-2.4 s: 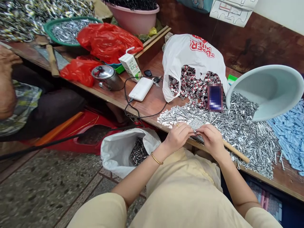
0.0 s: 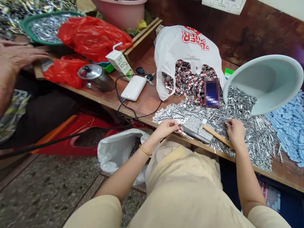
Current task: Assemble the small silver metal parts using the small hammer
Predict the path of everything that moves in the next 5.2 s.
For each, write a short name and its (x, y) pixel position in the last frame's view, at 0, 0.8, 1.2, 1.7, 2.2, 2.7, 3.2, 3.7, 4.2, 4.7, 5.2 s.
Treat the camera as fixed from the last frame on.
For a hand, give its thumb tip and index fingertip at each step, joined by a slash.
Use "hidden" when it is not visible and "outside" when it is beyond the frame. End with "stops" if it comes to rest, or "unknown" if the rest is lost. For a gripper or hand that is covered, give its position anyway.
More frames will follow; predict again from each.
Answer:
small wooden-handled hammer: (219, 137) (219, 137) (219, 137) (219, 137) (220, 139) (209, 144) (209, 145) (213, 146) (217, 139) (222, 138) (222, 138)
silver and red metal keychain clasp: (180, 129) (181, 131) (181, 131) (181, 130) (181, 130) (181, 129) (180, 129) (182, 130) (181, 126) (187, 126) (194, 129)
left hand: (182, 128)/(179, 129) (179, 127)/(178, 127) (177, 127)/(178, 127) (177, 126)/(177, 128) (177, 127)/(177, 128) (177, 126)/(178, 128) (177, 126)/(178, 128) (177, 126)/(180, 128) (178, 123)/(182, 123) (183, 129)/(189, 125) (190, 130)/(192, 128)
right hand: (226, 122)/(227, 125) (185, 126)/(186, 126) (182, 124)/(181, 127) (182, 124)/(182, 126) (217, 136)/(218, 135) (202, 139)/(195, 130) (202, 140)/(194, 130) (204, 139)/(197, 129) (208, 134)/(202, 126) (231, 127)/(229, 128) (204, 128)/(202, 129)

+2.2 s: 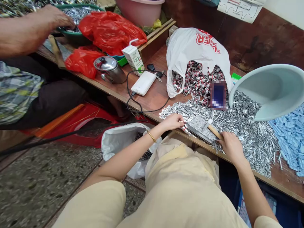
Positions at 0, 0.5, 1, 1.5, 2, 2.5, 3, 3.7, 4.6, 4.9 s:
small wooden-handled hammer: (223, 139) (214, 143) (214, 143) (218, 143) (221, 138) (226, 138) stops
silver and red metal keychain clasp: (185, 128) (185, 127) (185, 127) (186, 128) (186, 123) (192, 125) (198, 128) (196, 125) (198, 128) (199, 129)
left hand: (182, 124)/(182, 126) (182, 124)/(182, 126) (182, 124)/(183, 126) (182, 124)/(184, 126) (183, 121)/(187, 121) (188, 127)/(194, 124) (195, 128)/(197, 126) (194, 127)/(196, 123) (195, 126)/(196, 128) (195, 130)/(196, 132)
right hand: (220, 137)/(221, 136) (205, 138)/(199, 129) (205, 140)/(198, 129) (208, 138)/(202, 128) (211, 135)/(206, 126) (234, 130)/(231, 131) (209, 128)/(207, 129) (202, 127)/(199, 128) (200, 128)/(199, 127) (203, 132)/(200, 129)

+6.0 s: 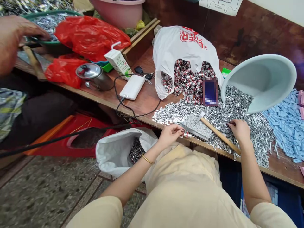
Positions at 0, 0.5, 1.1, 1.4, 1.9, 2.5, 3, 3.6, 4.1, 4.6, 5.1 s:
small wooden-handled hammer: (220, 134) (220, 134) (220, 134) (220, 134) (220, 134) (220, 134) (220, 134) (218, 134) (217, 134) (213, 138) (212, 139)
silver and red metal keychain clasp: (186, 134) (177, 129) (179, 128) (179, 129) (180, 129) (179, 128) (178, 127) (178, 129) stops
left hand: (185, 132)/(183, 132) (177, 127)/(175, 127) (178, 127)/(176, 126) (177, 127)/(177, 127) (177, 126)/(177, 127) (177, 126)/(176, 128) (175, 126)/(176, 128) (177, 126)/(177, 127) stops
right hand: (230, 123)/(230, 125) (229, 124)/(227, 124) (194, 125)/(193, 126) (186, 123)/(185, 123) (184, 123)/(180, 123) (184, 124)/(177, 125) (182, 122)/(178, 122) (184, 122)/(182, 119) (211, 130)/(207, 123) (204, 136)/(191, 126) (202, 136)/(190, 126)

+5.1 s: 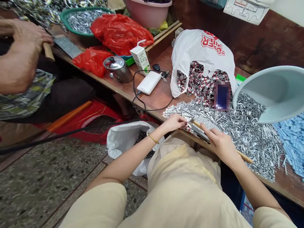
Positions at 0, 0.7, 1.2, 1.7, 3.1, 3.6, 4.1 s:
silver and red metal keychain clasp: (188, 127) (192, 122) (196, 126) (198, 129) (195, 126) (199, 128) (201, 135)
left hand: (184, 125)/(187, 126) (185, 120)/(189, 122) (194, 125)/(195, 125) (194, 129)/(194, 129) (193, 127)/(196, 125) (194, 127)/(197, 128) (197, 134)/(199, 138)
right hand: (209, 137)/(199, 125) (220, 133)/(214, 124) (235, 128)/(232, 130) (220, 124)/(216, 124) (202, 127)/(199, 130) (201, 128)/(198, 127) (206, 136)/(202, 133)

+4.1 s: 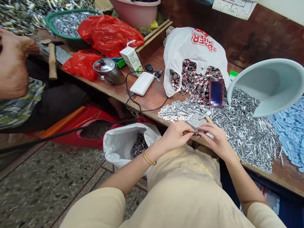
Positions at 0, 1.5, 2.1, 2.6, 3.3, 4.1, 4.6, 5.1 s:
small wooden-handled hammer: (221, 136) (221, 136) (221, 136) (221, 136) (215, 139) (214, 141) (212, 140) (223, 138)
silver and red metal keychain clasp: (196, 132) (184, 126) (183, 125) (183, 126) (183, 128) (184, 128) (184, 127) hidden
left hand: (192, 133)/(194, 136) (181, 123)/(180, 124) (180, 123)/(180, 125) (181, 123)/(179, 125) (180, 124)/(180, 126) (178, 123)/(178, 128) (177, 124)/(178, 129) (180, 120)/(180, 122)
right hand: (200, 133)/(196, 130) (185, 121)/(184, 123) (185, 121)/(183, 123) (184, 121)/(185, 123) (212, 136)/(204, 125) (209, 140)/(199, 128) (209, 139)/(199, 127) (220, 133)/(216, 127)

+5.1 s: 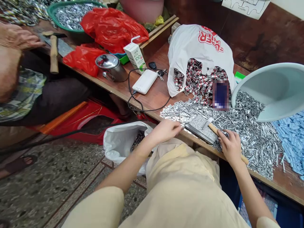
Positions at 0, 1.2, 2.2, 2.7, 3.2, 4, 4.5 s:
silver and red metal keychain clasp: hidden hidden (202, 126) (201, 128) (199, 130) (200, 133) (198, 133)
left hand: (183, 121)/(183, 122) (192, 103)/(189, 104) (202, 127)/(200, 124) (197, 129)/(200, 127) (196, 126)/(198, 128) (197, 132)/(198, 133) (197, 131)/(200, 132)
right hand: (223, 136)/(219, 130) (236, 124)/(233, 124) (208, 127)/(204, 129) (207, 133)/(203, 133) (205, 133)/(202, 133) (206, 131)/(200, 132) (203, 132)/(202, 130)

